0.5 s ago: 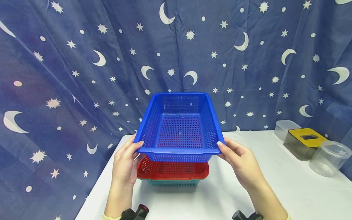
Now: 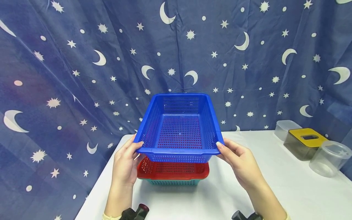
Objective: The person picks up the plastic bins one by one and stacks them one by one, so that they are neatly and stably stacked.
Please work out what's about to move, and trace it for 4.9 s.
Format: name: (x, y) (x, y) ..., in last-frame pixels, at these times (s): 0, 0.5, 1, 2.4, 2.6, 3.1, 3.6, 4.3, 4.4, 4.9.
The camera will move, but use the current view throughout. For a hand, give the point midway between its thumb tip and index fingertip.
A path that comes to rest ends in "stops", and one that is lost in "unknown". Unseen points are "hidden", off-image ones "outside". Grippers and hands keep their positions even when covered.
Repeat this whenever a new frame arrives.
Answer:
blue perforated plastic bin: (179, 127) (180, 128) (179, 129) (178, 132) (178, 133) (177, 134) (176, 134) (177, 136) (177, 136) hidden
left hand: (140, 138) (141, 139) (141, 139) (141, 141) (141, 142) (141, 143) (141, 144) stops
right hand: (216, 143) (215, 143) (214, 143) (211, 145) (210, 146) (209, 147) stops

